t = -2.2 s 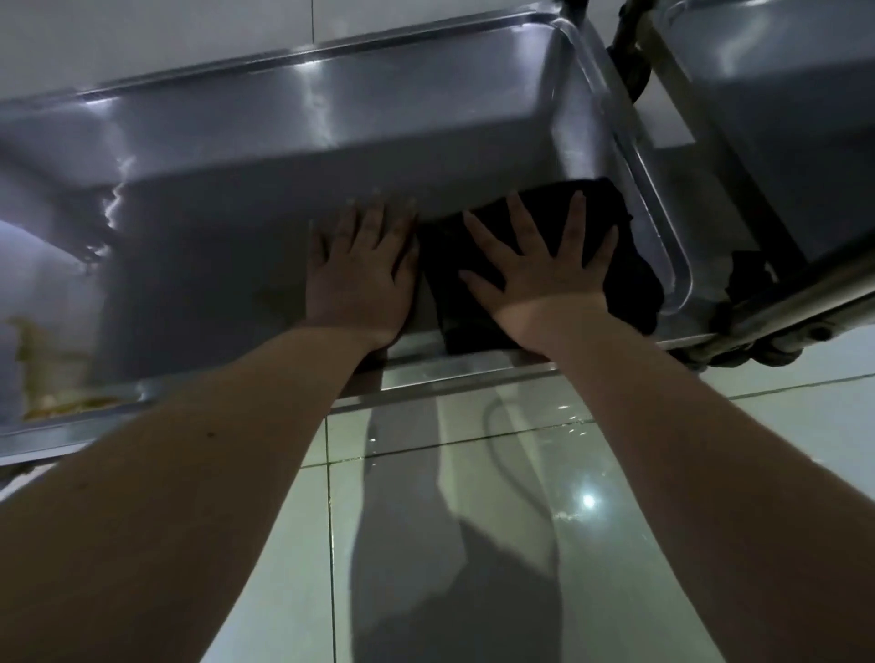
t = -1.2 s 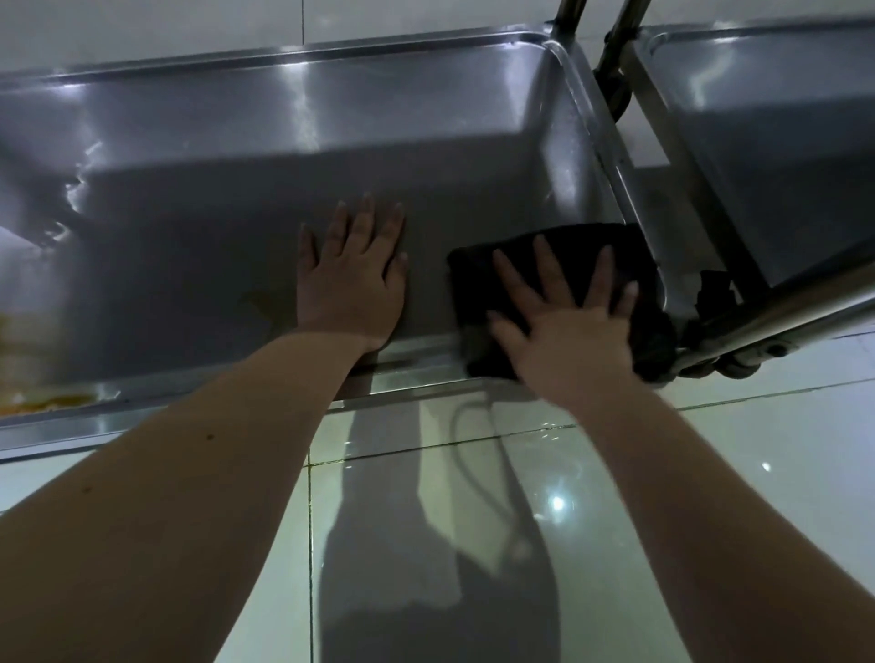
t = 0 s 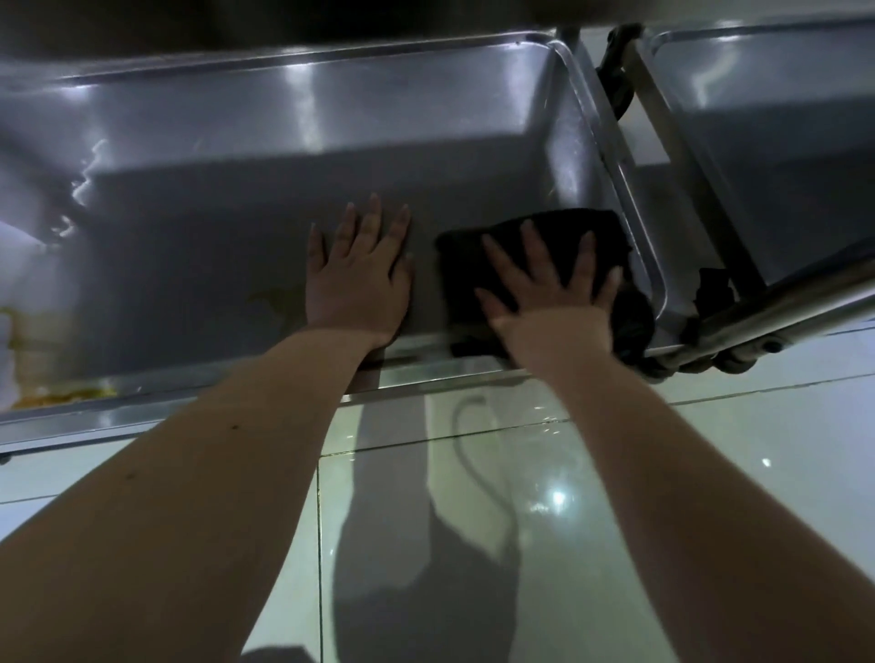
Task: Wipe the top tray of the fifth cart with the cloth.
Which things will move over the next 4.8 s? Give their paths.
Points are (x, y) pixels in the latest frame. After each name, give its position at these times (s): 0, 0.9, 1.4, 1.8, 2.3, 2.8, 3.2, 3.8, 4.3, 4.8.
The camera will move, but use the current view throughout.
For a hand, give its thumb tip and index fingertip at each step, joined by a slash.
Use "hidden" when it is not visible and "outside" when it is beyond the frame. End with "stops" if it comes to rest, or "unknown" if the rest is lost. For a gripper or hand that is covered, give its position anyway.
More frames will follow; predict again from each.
black cloth: (544, 287) (460, 296) (517, 289) (366, 266) (349, 298) (441, 291) (555, 277) (306, 324) (253, 283) (198, 336)
left hand: (402, 252)/(403, 202) (256, 282)/(257, 231) (254, 282)/(253, 231) (251, 281)/(251, 231) (251, 286)/(250, 231) (256, 279)/(255, 230) (258, 281)/(258, 231) (223, 275)/(234, 217) (317, 277)/(282, 214) (267, 343)/(236, 267)
right hand: (484, 290)/(496, 235) (391, 302)/(407, 243) (451, 282)/(474, 233) (296, 265)/(303, 215) (276, 315)/(290, 254) (375, 286)/(394, 234) (492, 271)/(518, 227) (340, 277)/(358, 218) (345, 323)/(354, 265) (336, 334)/(346, 269)

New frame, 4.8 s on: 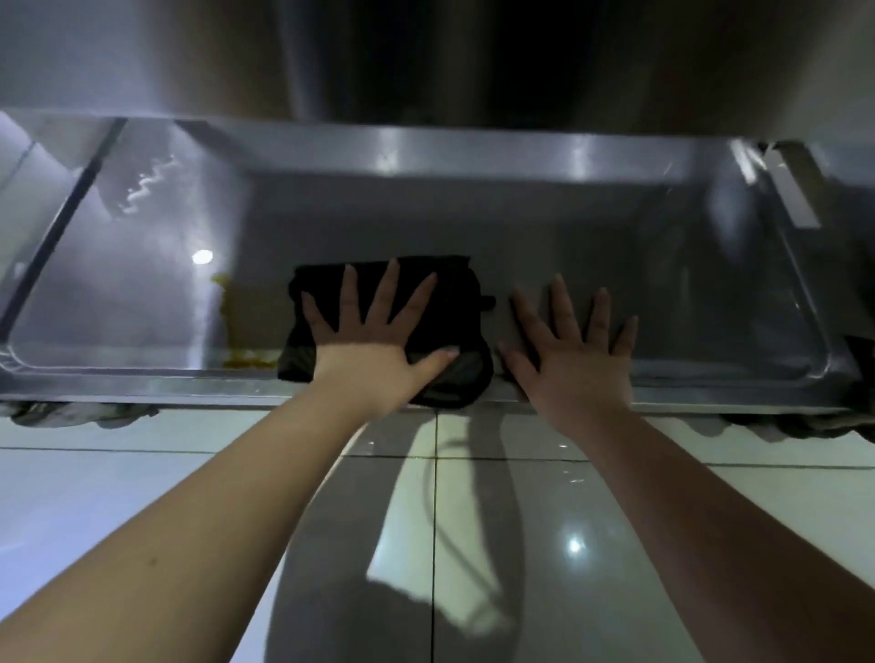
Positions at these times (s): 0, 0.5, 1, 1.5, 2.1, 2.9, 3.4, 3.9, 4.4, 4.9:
black cloth: (388, 328) (355, 328) (255, 339) (263, 232) (269, 247) (168, 328) (125, 271) (79, 337) (134, 309) (124, 322)
left hand: (452, 344)/(427, 271) (413, 353)/(401, 278) (311, 355)/(297, 280) (315, 239)/(295, 186) (322, 258)/(306, 202) (225, 348)/(221, 277) (179, 274)/(166, 213) (138, 354)/(135, 283) (189, 329)/(182, 263) (190, 343)/(173, 274)
right hand: (508, 346)/(519, 287) (508, 339)/(518, 282) (372, 275)/(380, 236) (353, 299)/(371, 249) (357, 299)/(374, 249) (315, 282)/(330, 229) (247, 313)/(263, 260) (236, 319)/(254, 261) (243, 314)/(263, 258) (468, 306)/(473, 263)

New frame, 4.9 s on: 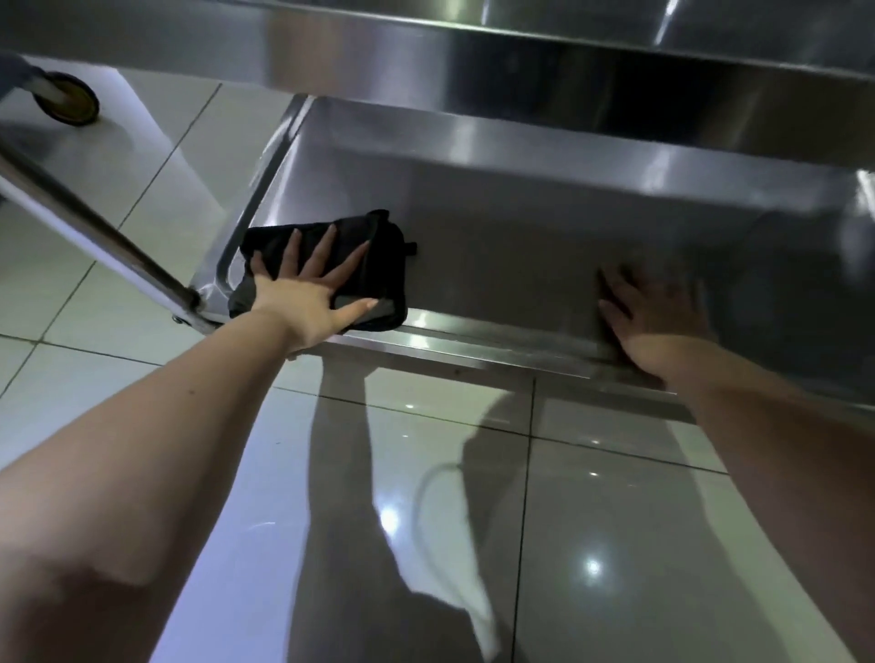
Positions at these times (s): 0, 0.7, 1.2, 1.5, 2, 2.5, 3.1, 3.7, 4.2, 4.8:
black cloth: (325, 273) (402, 276) (604, 319) (611, 318) (842, 350) (849, 360) (634, 344) (431, 285) (555, 336) (348, 306)
left hand: (370, 298)/(363, 240) (446, 309)/(437, 248) (659, 352)/(653, 294) (521, 292)/(527, 247) (579, 317)/(585, 272) (578, 318)/(582, 275) (582, 289)/(576, 248) (486, 293)/(457, 239) (607, 355)/(599, 295) (394, 313)/(379, 259)
right hand: (597, 300)/(602, 264) (610, 305)/(621, 267) (699, 280)/(695, 257) (548, 302)/(552, 261) (774, 332)/(794, 295) (778, 349)/(794, 308) (595, 337)/(593, 296) (680, 359)/(688, 313) (680, 357)/(685, 315) (478, 305)/(485, 264)

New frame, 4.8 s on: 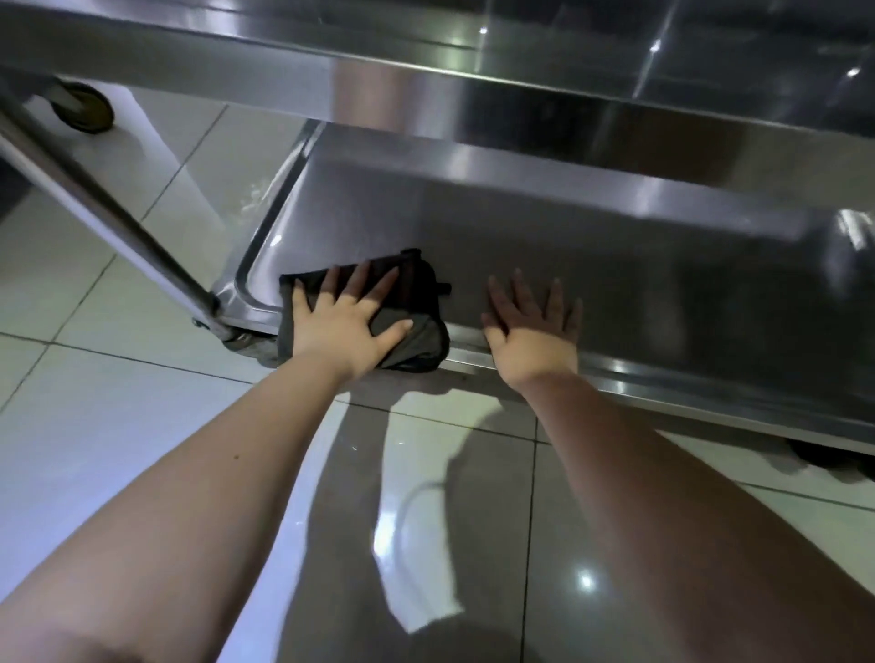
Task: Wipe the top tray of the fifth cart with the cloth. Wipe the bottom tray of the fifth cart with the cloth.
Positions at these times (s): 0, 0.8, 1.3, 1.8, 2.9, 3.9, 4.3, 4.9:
black cloth: (364, 313) (356, 238) (386, 228) (409, 291) (669, 330) outside hidden hidden
left hand: (408, 320)/(393, 269) (403, 245)/(389, 200) (434, 233)/(420, 190) (458, 311)/(447, 259) (635, 340)/(645, 298) (802, 420)/(813, 383) unknown
right hand: (487, 314)/(493, 275) (474, 329)/(471, 286) (473, 326)/(474, 283) (576, 335)/(571, 295) (677, 325)/(672, 277) outside unknown

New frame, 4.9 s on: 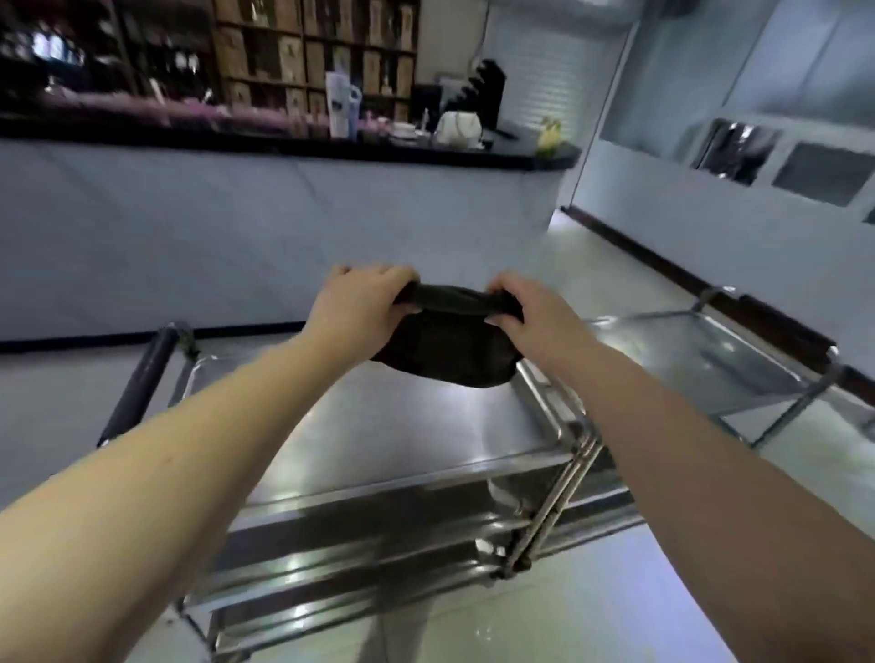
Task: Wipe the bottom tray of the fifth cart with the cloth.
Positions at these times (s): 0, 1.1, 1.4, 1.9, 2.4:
black cloth: (448, 335) outside outside (865, 309) (808, 314)
left hand: (413, 294)/(411, 280) outside outside (846, 292)/(839, 290) (785, 299)/(774, 295)
right hand: (493, 320)/(487, 301) outside outside outside (812, 294)/(804, 289)

